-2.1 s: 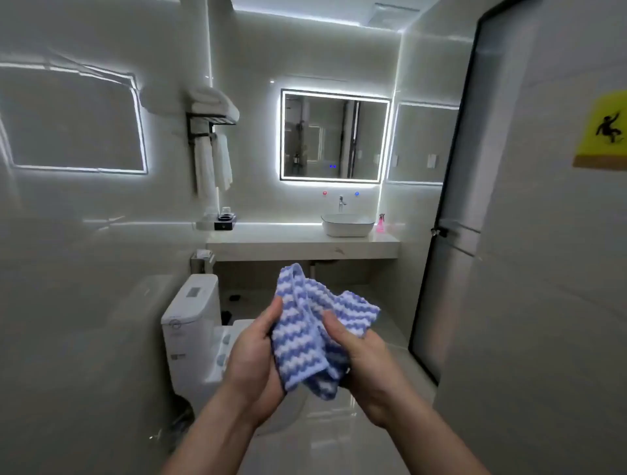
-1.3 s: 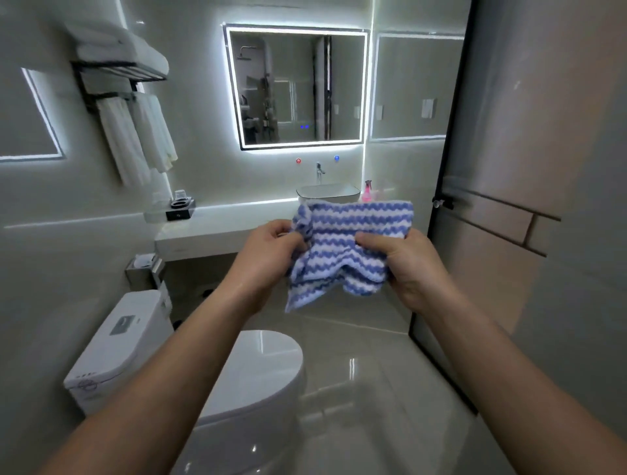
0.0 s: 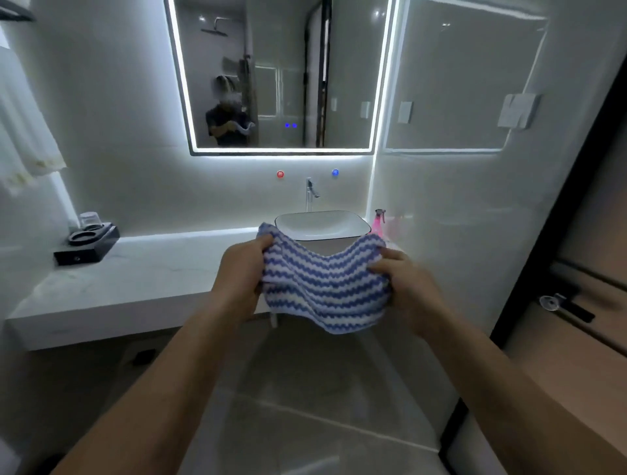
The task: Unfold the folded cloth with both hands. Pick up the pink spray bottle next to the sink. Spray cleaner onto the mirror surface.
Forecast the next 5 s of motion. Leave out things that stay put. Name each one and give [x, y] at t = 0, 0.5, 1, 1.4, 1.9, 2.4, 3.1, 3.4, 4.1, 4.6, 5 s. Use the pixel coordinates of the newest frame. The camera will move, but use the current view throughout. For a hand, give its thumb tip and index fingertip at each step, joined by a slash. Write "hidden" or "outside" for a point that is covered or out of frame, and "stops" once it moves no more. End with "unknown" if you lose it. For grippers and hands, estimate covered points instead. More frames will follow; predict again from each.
blue and white zigzag cloth: [324, 284] [327, 218] [310, 217] [290, 189] [325, 187] [355, 187] [348, 186] [340, 183] [270, 154] [226, 131] [227, 99]
pink spray bottle: [378, 224] [378, 224] [378, 224] [378, 224] [378, 224] [378, 224] [373, 210] [351, 175] [279, 146] [251, 114] [251, 108]
left hand: [271, 233]/[280, 247] [319, 184]/[328, 187] [308, 195]/[302, 194] [289, 171]/[287, 170] [326, 172]/[324, 173] [355, 178]/[351, 180] [344, 183]/[348, 179] [342, 167]/[341, 169] [280, 139]/[278, 132] [221, 127]/[221, 119] [224, 82]/[220, 77]
right hand: [366, 267]/[365, 252] [323, 185]/[316, 189] [303, 199]/[301, 197] [293, 173]/[295, 175] [331, 177]/[330, 177] [368, 196]/[371, 197] [377, 202]/[376, 204] [360, 163]/[358, 163] [265, 129]/[268, 127] [245, 95]/[244, 95] [244, 88]/[242, 89]

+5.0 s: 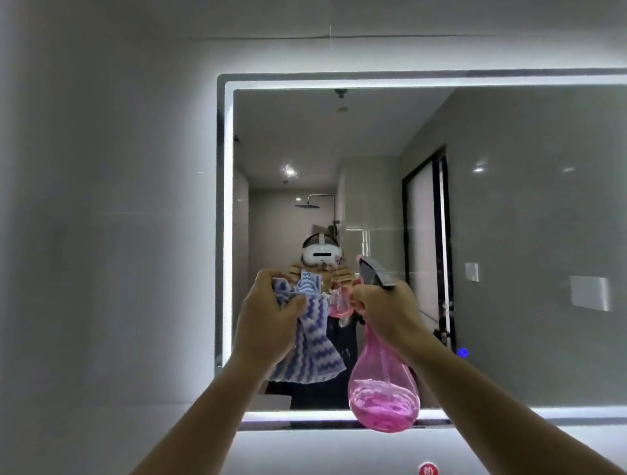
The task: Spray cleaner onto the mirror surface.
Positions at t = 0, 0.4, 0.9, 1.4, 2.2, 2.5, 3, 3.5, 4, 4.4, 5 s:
blue and white zigzag cloth: [307, 338] [313, 398] [330, 405] [419, 403] [533, 367] [556, 380] [577, 430] outside outside outside outside
pink spray bottle: [381, 362] [420, 392] [442, 403] [583, 417] outside outside outside outside outside outside outside
left hand: [304, 289]/[293, 278] [307, 331]/[297, 316] [319, 335]/[308, 323] [408, 338]/[401, 323] [517, 308]/[497, 294] [536, 323]/[524, 310] [565, 374]/[532, 355] outside outside outside outside
right hand: [358, 297]/[356, 305] [387, 328]/[397, 335] [412, 332]/[417, 343] [537, 335]/[538, 347] outside outside outside outside outside outside outside

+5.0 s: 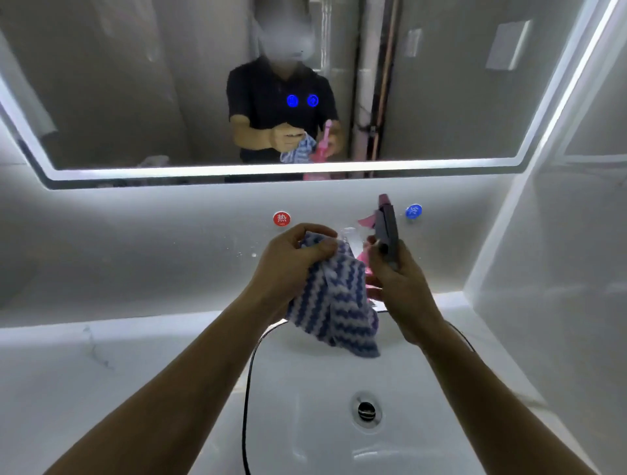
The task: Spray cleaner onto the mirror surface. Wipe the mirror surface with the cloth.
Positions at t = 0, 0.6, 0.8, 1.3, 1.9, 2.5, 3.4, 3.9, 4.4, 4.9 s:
blue and white zigzag cloth: [333, 296] [203, 331] [151, 317] [120, 287] [194, 208] outside outside outside [132, 31] [130, 29]
pink spray bottle: [375, 253] [168, 278] [105, 298] [61, 286] [68, 232] outside outside outside outside outside
left hand: [334, 239]/[341, 239] [185, 278]/[209, 261] [110, 256]/[146, 249] [80, 245]/[69, 229] [93, 179]/[81, 185] outside outside outside [4, 49]/outside [5, 62]/[2, 45]
right hand: [368, 246]/[363, 244] [155, 309]/[159, 266] [109, 304]/[126, 264] [91, 269]/[93, 263] [214, 167]/[183, 176] outside outside outside [109, 34]/outside [104, 31]/outside

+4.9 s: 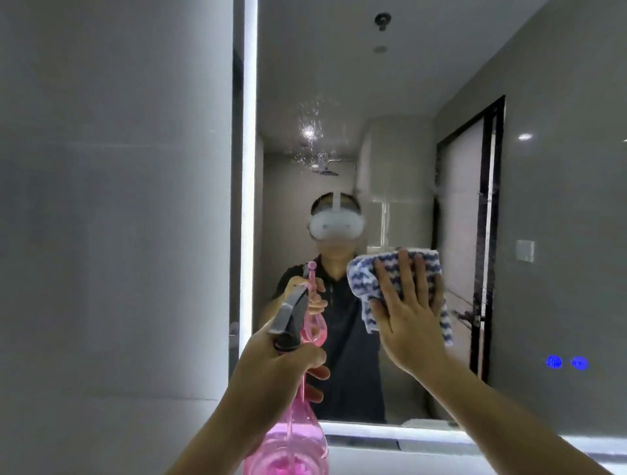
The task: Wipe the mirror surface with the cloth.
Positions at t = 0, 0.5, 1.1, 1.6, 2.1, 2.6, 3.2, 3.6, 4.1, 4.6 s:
blue and white zigzag cloth: [400, 292] [354, 194] [329, 128] [303, 134] [299, 256] [305, 397] [354, 400] [397, 354] [405, 330] [442, 318]
pink spray bottle: [289, 411] [271, 287] [228, 252] [207, 262] [209, 346] [206, 417] [280, 440] [340, 422] [344, 399] [392, 400]
left hand: [321, 346]/[315, 324] [311, 231]/[311, 226] [262, 193]/[258, 198] [239, 196]/[238, 200] [243, 277]/[247, 279] [245, 343]/[249, 345] [311, 371]/[313, 375] [367, 350]/[371, 342] [370, 333]/[369, 325] [419, 334]/[414, 320]
right hand: [375, 294]/[380, 261] [319, 209]/[317, 173] [299, 139]/[290, 108] [270, 143]/[266, 108] [261, 281]/[254, 249] [283, 432]/[266, 399] [330, 425]/[317, 391] [358, 377]/[350, 340] [372, 355]/[365, 318] [410, 335]/[404, 299]

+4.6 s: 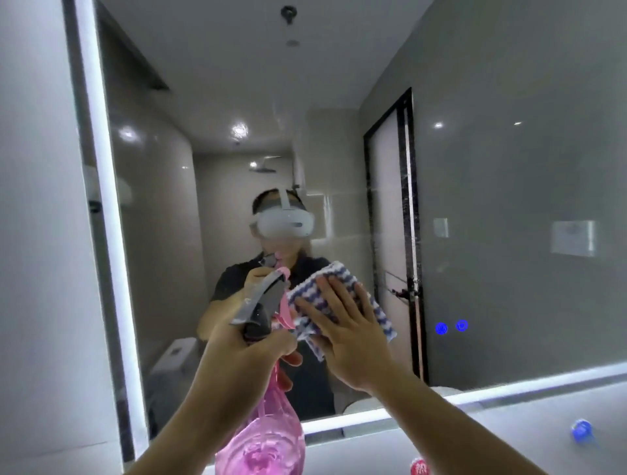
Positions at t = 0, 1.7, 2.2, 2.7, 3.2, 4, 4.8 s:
blue and white zigzag cloth: [339, 307] [287, 140] [260, 121] [236, 158] [180, 121] [282, 173] [351, 236]
pink spray bottle: [265, 406] [210, 291] [207, 276] [163, 301] [84, 302] [192, 328] [300, 407]
left hand: [294, 331]/[290, 317] [230, 279]/[230, 224] [235, 212]/[235, 212] [191, 241]/[191, 239] [126, 253]/[113, 204] [214, 277]/[216, 256] [329, 320]/[332, 315]
right hand: [310, 329]/[302, 295] [253, 149]/[256, 97] [233, 136]/[220, 91] [210, 184]/[189, 146] [149, 143]/[125, 100] [259, 197]/[247, 160] [325, 256]/[323, 218]

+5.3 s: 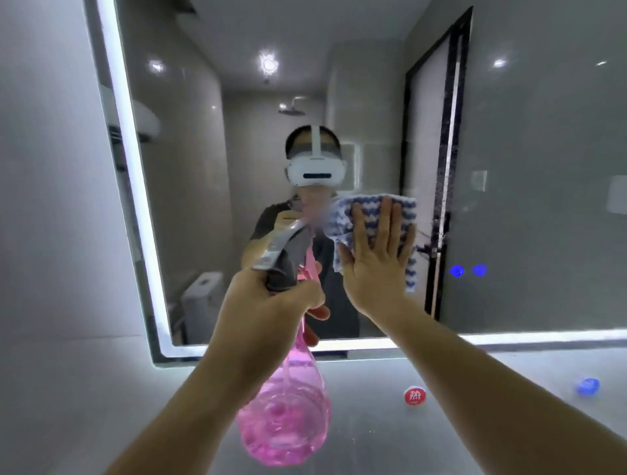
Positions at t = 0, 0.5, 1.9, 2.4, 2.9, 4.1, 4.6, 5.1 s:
blue and white zigzag cloth: [374, 237] [370, 313] [456, 218] [467, 204] [484, 164] [484, 110] [501, 90] [468, 117]
pink spray bottle: [287, 367] [305, 389] [481, 353] [447, 327] [453, 304] [429, 255] [442, 238] [430, 234]
left hand: [319, 289]/[321, 282] [330, 318]/[335, 327] [497, 294]/[506, 273] [458, 266]/[475, 245] [474, 256]/[470, 202] [447, 201]/[432, 155] [464, 186]/[462, 147] [453, 165]/[450, 165]
right hand: [342, 241]/[360, 206] [336, 337]/[333, 297] [431, 226]/[428, 194] [441, 230]/[428, 195] [459, 185]/[451, 148] [454, 134]/[460, 76] [448, 110]/[495, 37] [430, 147]/[446, 79]

